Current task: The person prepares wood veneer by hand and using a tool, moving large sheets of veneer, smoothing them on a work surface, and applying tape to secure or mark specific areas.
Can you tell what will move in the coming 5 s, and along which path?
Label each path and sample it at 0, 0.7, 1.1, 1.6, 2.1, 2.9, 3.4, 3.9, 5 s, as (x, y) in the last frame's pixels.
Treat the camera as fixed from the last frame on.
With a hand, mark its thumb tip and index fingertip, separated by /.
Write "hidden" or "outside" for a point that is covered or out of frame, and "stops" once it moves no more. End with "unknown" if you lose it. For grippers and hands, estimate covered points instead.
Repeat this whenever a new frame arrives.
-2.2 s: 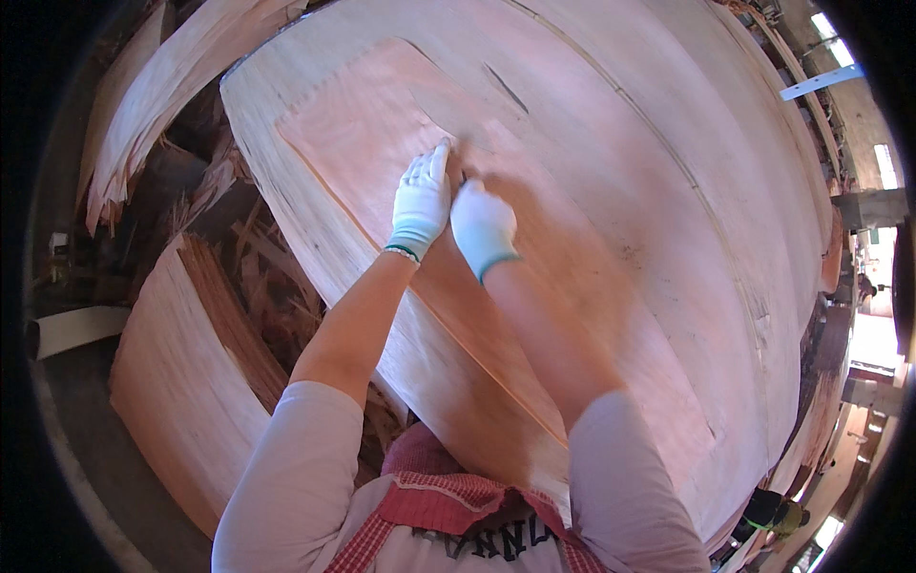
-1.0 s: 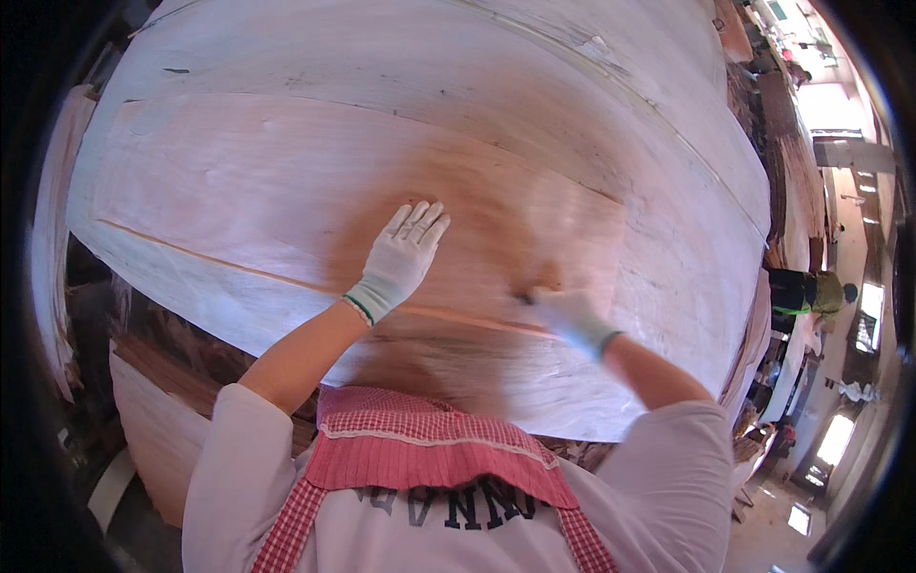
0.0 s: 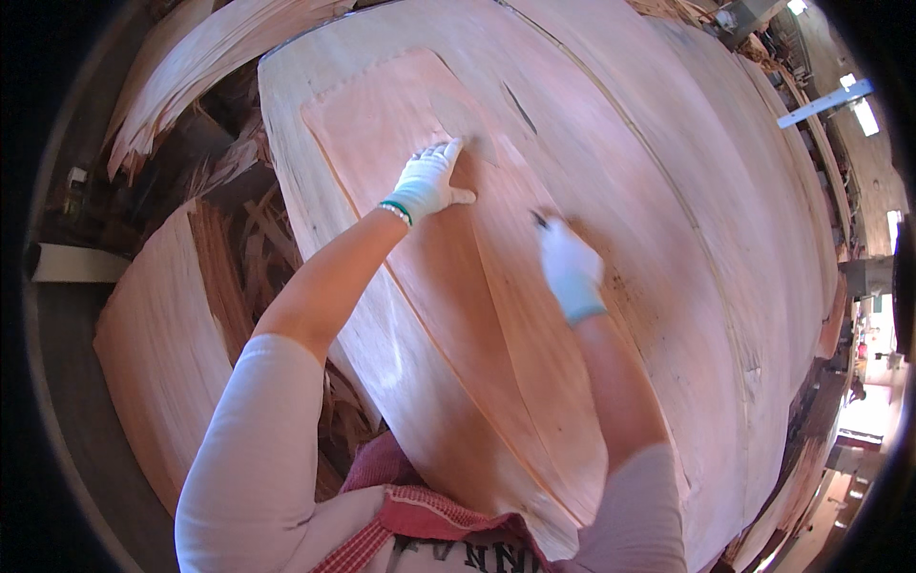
black utility knife: (540, 219) (615, 326) (660, 430) (633, 537) (699, 526) outside hidden (743, 544) (661, 241)
narrow pink veneer sheet: (479, 279) (479, 279) (479, 279) (479, 279) (673, 528) (584, 537) outside (487, 437) (555, 77)
left hand: (467, 193)/(459, 143) (580, 304)/(592, 281) (637, 413)/(652, 396) (628, 506)/(646, 492) (627, 506)/(644, 494) (564, 512)/(583, 502) (419, 287)/(431, 279) (478, 170)/(486, 163) (552, 222)/(556, 221)
right hand: (549, 240)/(553, 241) (619, 346)/(629, 347) (659, 443)/(663, 445) (634, 537)/(637, 537) (692, 524)/(695, 519) outside/(673, 572) unknown

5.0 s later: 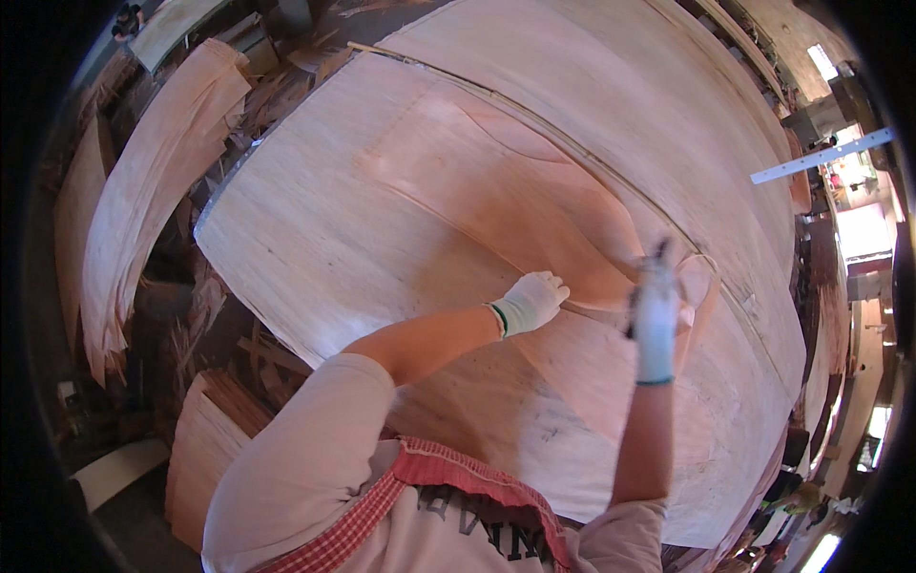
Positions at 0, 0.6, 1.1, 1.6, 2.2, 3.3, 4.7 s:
black utility knife: (647, 284) (436, 155) (630, 296) (464, 165) (651, 294) (847, 428) (604, 478)
narrow pink veneer sheet: (537, 215) (497, 166) (497, 166) (497, 166) (536, 198) (787, 451) (651, 491)
left hand: (551, 292)/(554, 290) (429, 158)/(430, 136) (439, 163)/(434, 138) (442, 170)/(429, 137) (441, 166)/(441, 156) (521, 188)/(558, 173) (572, 572)/outside
right hand: (654, 273)/(648, 272) (446, 169)/(451, 172) (616, 281)/(613, 277) (484, 178)/(489, 176) (642, 299)/(653, 282) (841, 441)/(858, 427) (648, 469)/(626, 468)

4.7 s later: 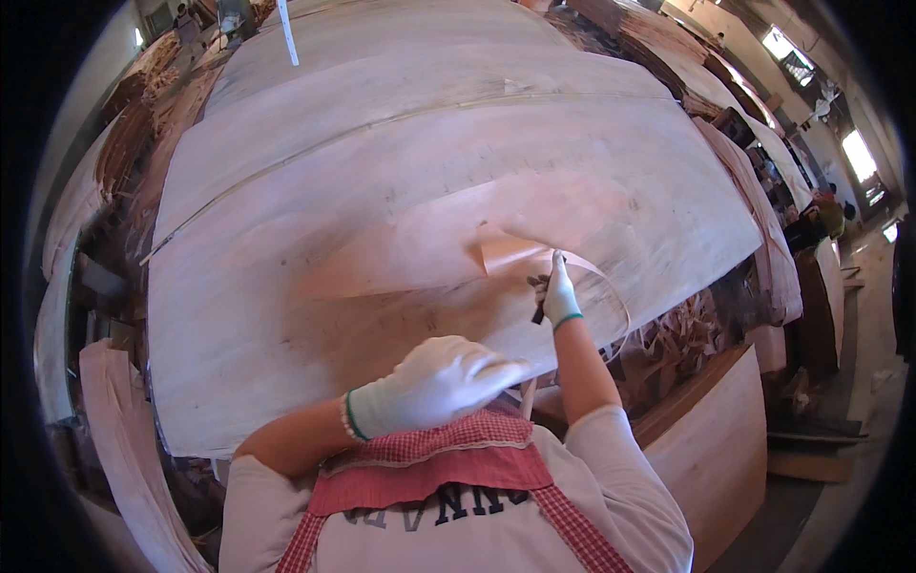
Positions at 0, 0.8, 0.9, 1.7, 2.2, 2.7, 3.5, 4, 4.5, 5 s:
black utility knife: (541, 301) hidden hidden (304, 106) (282, 98) (122, 341) (277, 304) (318, 252) (374, 247) (314, 223)
white perforated tape strip: (288, 33) outside outside (290, 31) (261, 18) (86, 335) (259, 289) (301, 238) (348, 257) (306, 235)
left hand: (494, 383)/(518, 366) outside outside (269, 124)/(277, 118) (226, 65)/(249, 49) (54, 289)/(56, 278) (220, 274)/(213, 266) (269, 266)/(265, 245) (327, 233)/(327, 214) (292, 236)/(296, 220)
right hand: (560, 254)/(547, 275) (683, 334)/(660, 331) (664, 318)/(643, 314) (279, 53)/(280, 67) (258, 60)/(270, 31) (107, 344)/(111, 348) (258, 288)/(263, 292) (289, 237)/(301, 243) (346, 223)/(356, 230) (303, 226)/(307, 220)

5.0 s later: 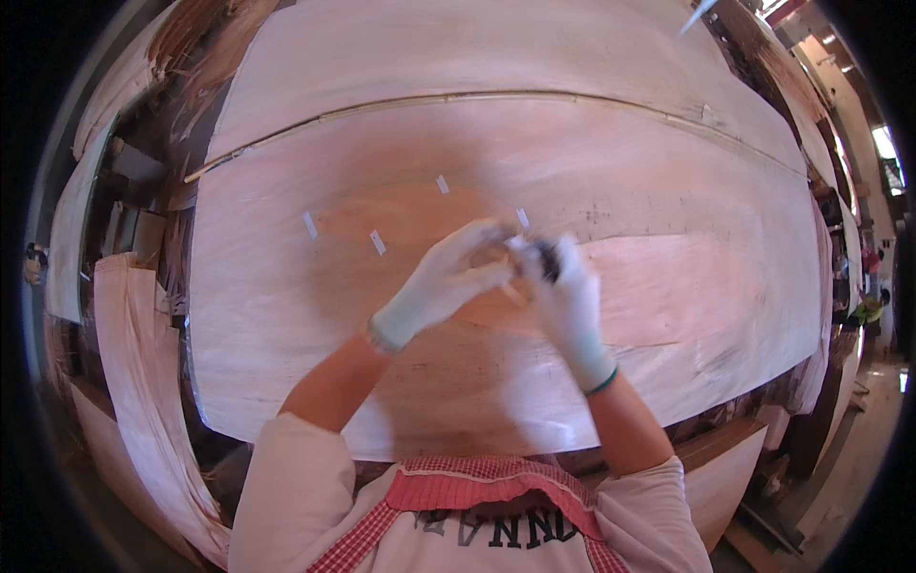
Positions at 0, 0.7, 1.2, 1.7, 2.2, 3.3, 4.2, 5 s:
black utility knife: (547, 261) (495, 404) (589, 407) (683, 382) (708, 332) (739, 269) (749, 307) (684, 413)
white perforated tape strip: (512, 258) (462, 344) (581, 354) (681, 337) (702, 327) (732, 269) (750, 303) hidden
left hand: (503, 263)/(510, 235) (445, 296)/(437, 283) (565, 367)/(581, 336) (662, 368)/(677, 337) (704, 326)/(699, 322) (720, 263)/(725, 244) (745, 304)/(752, 294) (531, 441)/(521, 432)
right hand: (526, 257)/(534, 249) (477, 370)/(477, 377) (585, 363)/(584, 372) (682, 348)/(677, 356) (706, 327)/(704, 325) (738, 270)/(738, 273) (745, 307)/(744, 313) (672, 399)/(664, 399)

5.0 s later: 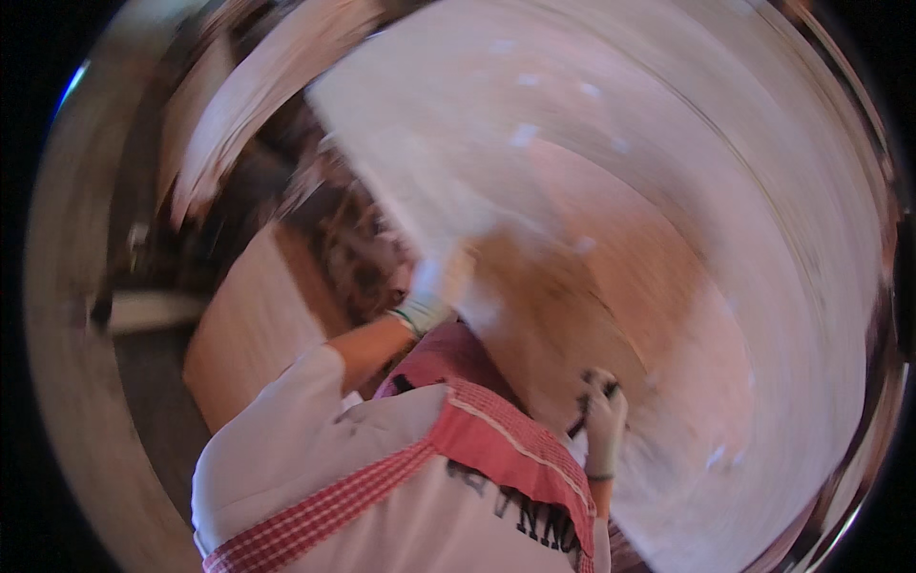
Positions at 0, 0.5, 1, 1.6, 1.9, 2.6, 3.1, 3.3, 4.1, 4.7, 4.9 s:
black utility knife: (588, 410) (414, 287) (310, 181) hidden hidden (354, 136) (352, 102) (352, 88) (352, 49) (407, 16) (416, 12)
long bamboo stick: (730, 150) (730, 150) (730, 150) (730, 150) (730, 150) (730, 150) (730, 150) (616, 64) (543, 115) stops
large pale veneer sheet: (623, 265) (623, 265) (623, 265) (623, 265) (623, 265) (623, 265) (623, 265) (623, 265) (623, 265) (623, 265) (462, 40)
left hand: (465, 264)/(467, 253) (330, 300)/(335, 293) (279, 278)/(284, 272) (258, 200)/(264, 201) (272, 147)/(276, 149) (345, 37)/(352, 39) (455, 6)/(462, 8) (495, 15)/(502, 15) (447, 3)/(450, 3) (514, 6)/(520, 5) (501, 1)/(504, 0)
right hand: (594, 376)/(588, 375) (401, 259)/(407, 262) (299, 168)/(306, 166) (371, 87)/(384, 90) (376, 99)/(385, 106) (373, 109)/(377, 117) (332, 109)/(335, 116) (348, 91)/(348, 98) (357, 45)/(356, 51) (407, 9)/(410, 19) (420, 3)/(422, 15)

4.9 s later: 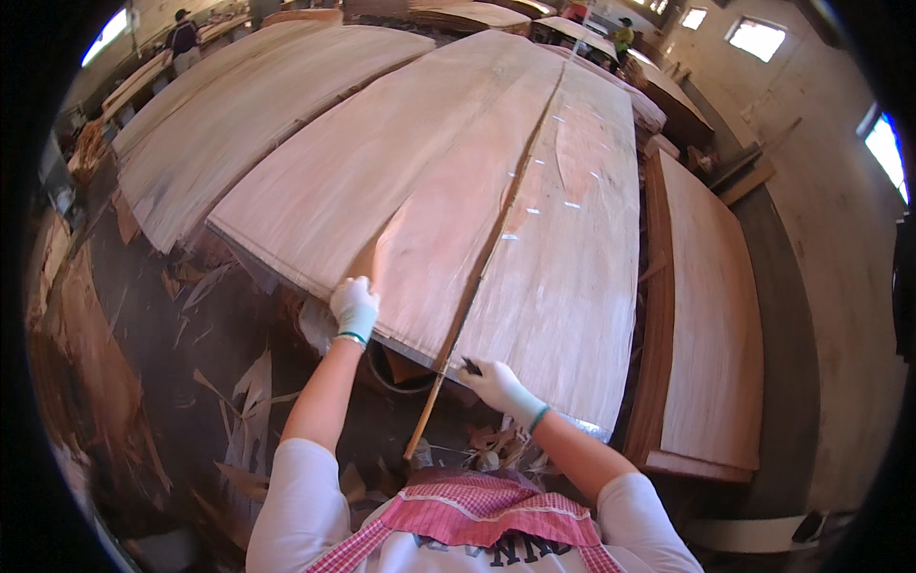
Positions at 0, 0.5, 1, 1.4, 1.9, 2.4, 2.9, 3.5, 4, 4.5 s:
black utility knife: (472, 368) (559, 338) (579, 384) (544, 372) (567, 356) (752, 438) (779, 456) (805, 435) (795, 437) (787, 438)
long bamboo stick: (498, 229) (431, 399) (469, 397) (441, 379) (552, 278) (708, 357) (746, 391) (761, 492) (763, 480) (762, 481)
large pale veneer sheet: (565, 229) (571, 234) (592, 234) (580, 226) (592, 249) (669, 317) (704, 347) (716, 349) (721, 355) (719, 362)
small leaf-shaped veneer scrap: hidden hidden hidden hidden (569, 218) (569, 218) (681, 320) (614, 403) (667, 418) hidden
left hand: (374, 294)/(366, 294) (447, 426)/(440, 421) (481, 419)/(483, 426) (460, 385)/(460, 394) (552, 438)/(540, 438) (744, 430)/(749, 419) (759, 332)/(757, 332) (664, 416)/(653, 405) (680, 446)/(669, 450) (686, 429)/(679, 428)
right hand: (458, 368)/(465, 366) (544, 332)/(541, 333) (567, 382)/(567, 384) (533, 372)/(545, 371) (565, 342)/(563, 353) (747, 430)/(740, 432) (776, 450)/(771, 449) (800, 431)/(798, 438) (791, 435)/(788, 437) (783, 437)/(781, 441)

